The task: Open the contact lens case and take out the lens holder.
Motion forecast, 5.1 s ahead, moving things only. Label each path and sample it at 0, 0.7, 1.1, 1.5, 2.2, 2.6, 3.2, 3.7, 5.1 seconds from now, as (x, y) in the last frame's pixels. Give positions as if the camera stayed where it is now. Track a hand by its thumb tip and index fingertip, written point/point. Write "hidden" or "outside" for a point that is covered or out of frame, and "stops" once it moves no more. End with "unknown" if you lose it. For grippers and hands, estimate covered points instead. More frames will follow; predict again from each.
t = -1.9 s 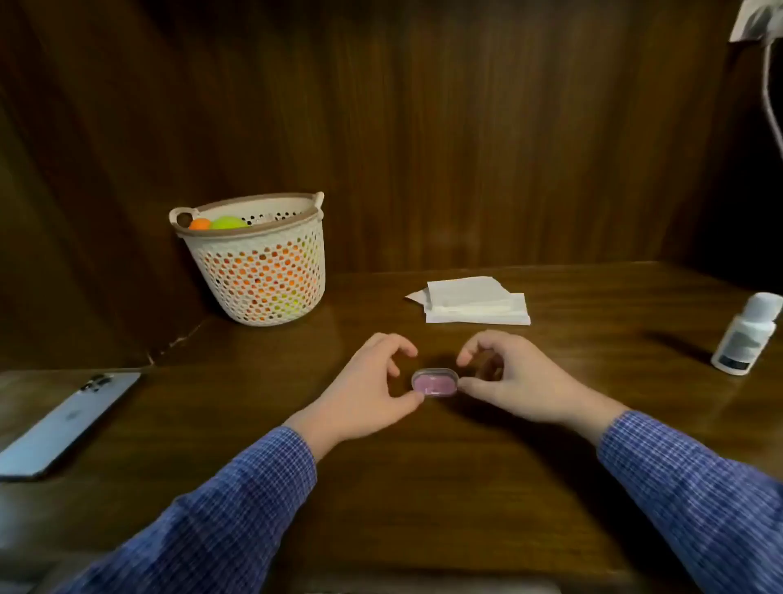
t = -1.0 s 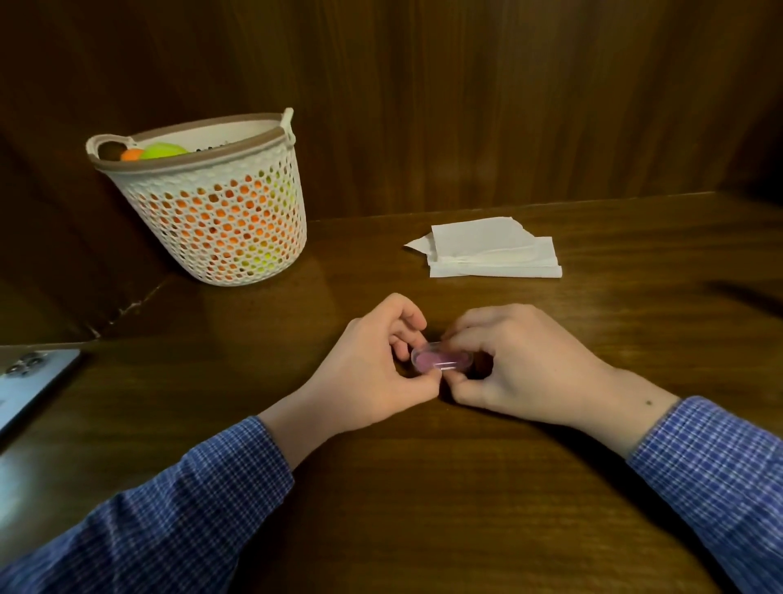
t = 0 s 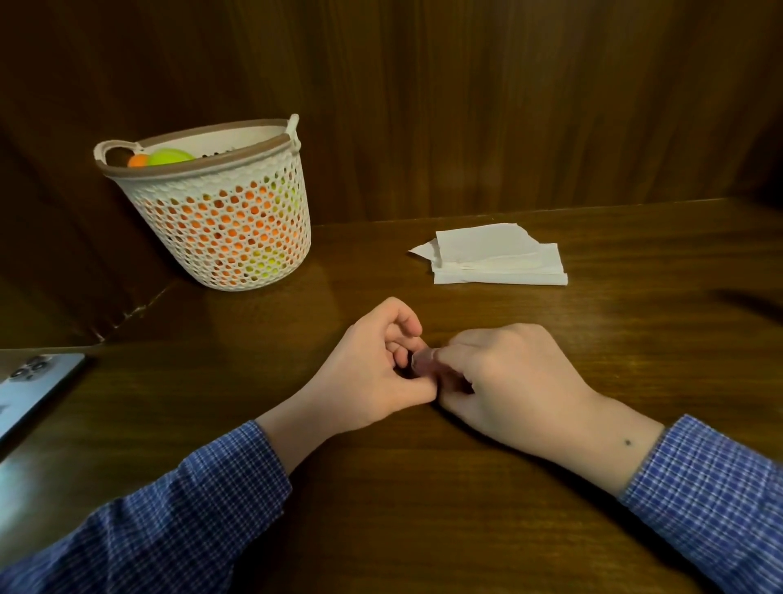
clear plastic hinged case: (426, 361) (454, 365) (451, 358) (445, 357) (442, 354) (441, 355) (440, 354) (438, 358) (433, 326)
translucent two-well lens holder: (428, 364) (453, 374) (451, 367) (445, 367) (443, 366) (441, 365) (492, 331) (472, 357) (467, 380)
pink round screw cap: hidden (467, 374) (465, 366) (458, 365) (457, 363) (455, 364) (507, 334) (487, 357) (480, 379)
pink round screw cap: (421, 363) (438, 370) (436, 366) (432, 367) (429, 365) (427, 363) (476, 324) (457, 354) (454, 379)
left hand: (436, 385)/(426, 337) (446, 385)/(428, 322) (450, 379)/(415, 308) (446, 381)/(425, 318) (446, 379)/(426, 325) (444, 380)/(427, 326) (435, 369)/(433, 336) (429, 357)/(439, 346) (461, 388)/(466, 380)
right hand: (426, 373)/(423, 369) (467, 310)/(457, 321) (474, 305)/(477, 294) (446, 365)/(443, 354) (447, 369)/(452, 358) (450, 365)/(451, 357) (499, 334)/(465, 320) (475, 363)/(456, 365) (471, 378)/(461, 371)

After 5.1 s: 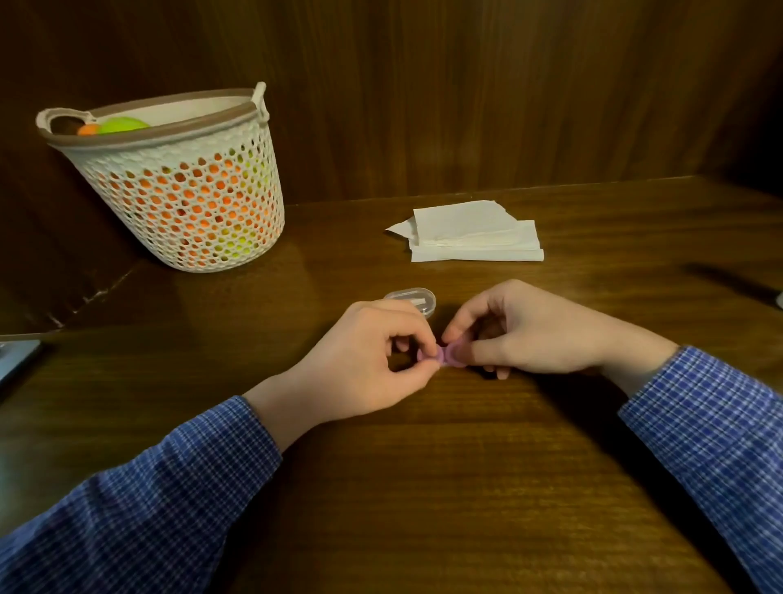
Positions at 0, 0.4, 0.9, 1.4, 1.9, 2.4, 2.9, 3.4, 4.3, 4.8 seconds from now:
right hand: (447, 353)/(437, 347) (436, 373)/(448, 357) (435, 376)/(444, 363) (436, 368)/(443, 354) (445, 370)/(438, 353) (440, 374)/(440, 361) (442, 371)/(433, 341) (442, 375)/(431, 332) (447, 378)/(429, 329) (447, 371)/(427, 328)

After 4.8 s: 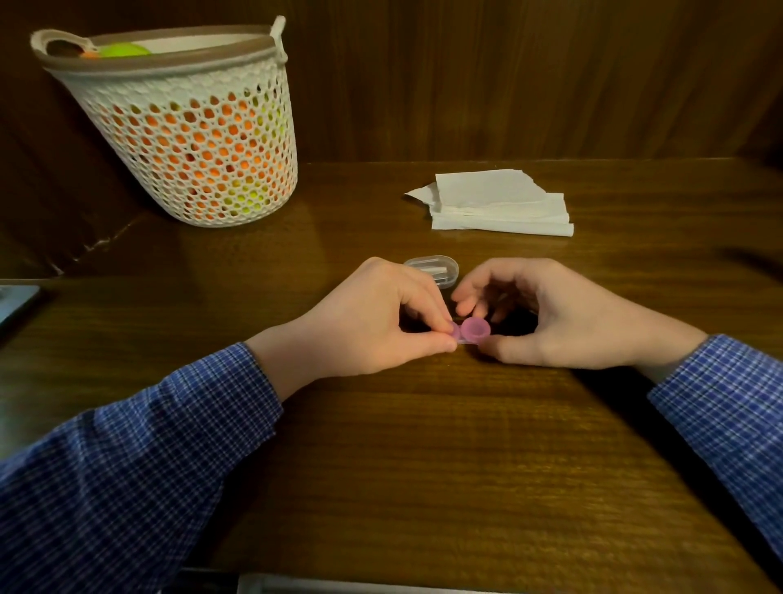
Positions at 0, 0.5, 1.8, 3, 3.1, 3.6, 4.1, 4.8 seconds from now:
translucent two-well lens holder: (461, 334) (461, 335) (461, 335) (463, 332) (462, 332) (462, 332) (467, 322) (462, 315)
pink round screw cap: (476, 328) (476, 329) (475, 329) (498, 289) (497, 289) (495, 289) (494, 290) hidden
left hand: (450, 339)/(459, 329) (450, 339)/(458, 330) (449, 339)/(457, 330) (454, 339)/(460, 326) (455, 341)/(461, 326) (433, 332)/(469, 275) (457, 333)/(470, 265) (469, 339)/(465, 271)
right hand: (472, 342)/(452, 297) (468, 343)/(451, 298) (469, 334)/(452, 305) (486, 294)/(487, 257) (485, 295)/(486, 256) (482, 349)/(484, 298) (477, 324)/(495, 290) (460, 324)/(469, 292)

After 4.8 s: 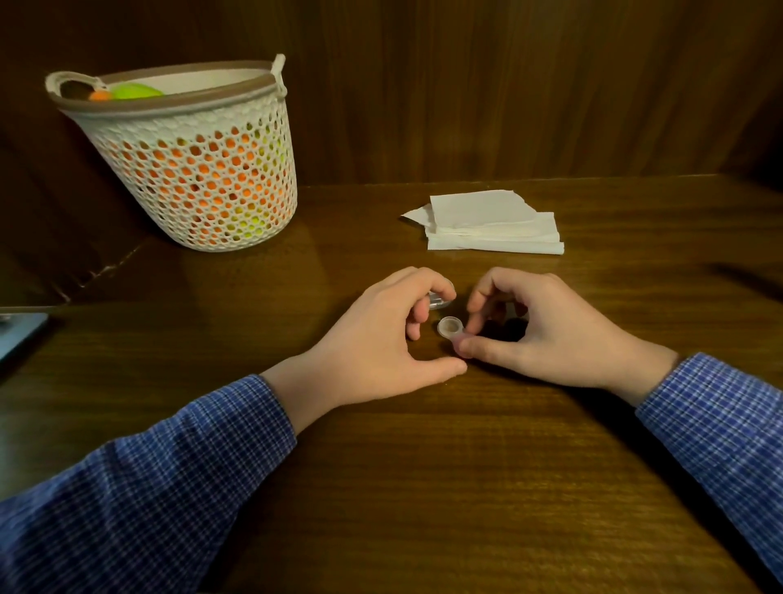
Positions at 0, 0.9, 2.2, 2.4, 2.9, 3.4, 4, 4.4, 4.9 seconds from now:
translucent two-well lens holder: (458, 336) (451, 348) stops
pink round screw cap: (465, 344) (465, 343) (467, 346) (467, 346) (467, 345) (466, 346) (466, 345) (467, 344) (532, 286)
left hand: (466, 358)/(460, 293) (450, 353)/(458, 290) (450, 359)/(452, 281) stops
right hand: (456, 344)/(464, 313) (452, 355)/(452, 322) (459, 360)/(453, 321) (458, 362)/(452, 320) (460, 360)/(451, 318) (462, 357)/(451, 319) (458, 362)/(450, 323) (465, 355)/(449, 321) (527, 296)/(515, 258)

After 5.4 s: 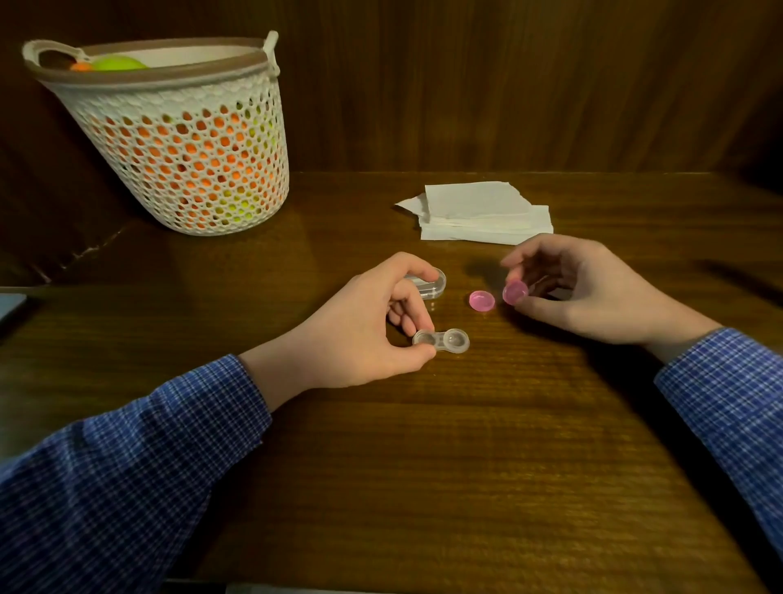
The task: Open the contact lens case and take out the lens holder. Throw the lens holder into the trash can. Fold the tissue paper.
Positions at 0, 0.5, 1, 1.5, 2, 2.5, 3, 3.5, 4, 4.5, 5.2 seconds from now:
translucent two-well lens holder: (440, 342) (441, 341) (441, 341) (412, 337) outside hidden outside outside outside outside (459, 354)
left hand: (437, 350)/(445, 275) (437, 350)/(445, 274) (438, 351)/(444, 274) (408, 351)/(395, 258) outside unknown
right hand: (511, 301)/(502, 267) (489, 310)/(486, 252) (444, 357)/(435, 287) (418, 360)/(408, 264) outside unknown

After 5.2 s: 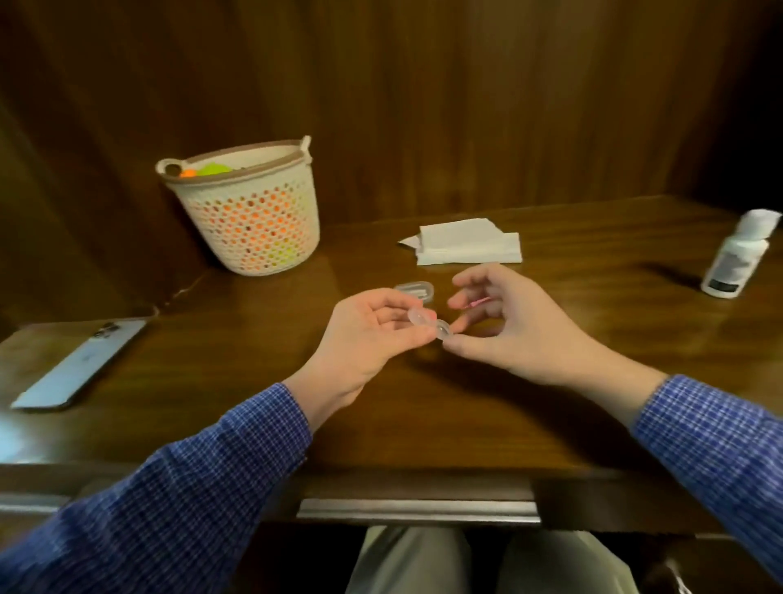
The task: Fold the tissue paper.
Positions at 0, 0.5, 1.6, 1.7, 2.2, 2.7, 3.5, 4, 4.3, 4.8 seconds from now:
translucent two-well lens holder: (431, 323) (465, 314) (462, 333) stops
left hand: (429, 334)/(424, 306) (469, 321)/(464, 294) (428, 248)/(430, 241) (419, 217)/(424, 215) (445, 244)/(444, 235) (436, 238)/(440, 239) (437, 247)/(440, 243) (434, 242)/(438, 240) stops
right hand: (438, 343)/(447, 284) (471, 331)/(472, 283) (489, 246)/(485, 235) (488, 219)/(486, 212) (467, 242)/(461, 232) (471, 242)/(466, 235) (462, 247)/(456, 241) (463, 234)/(461, 239) stops

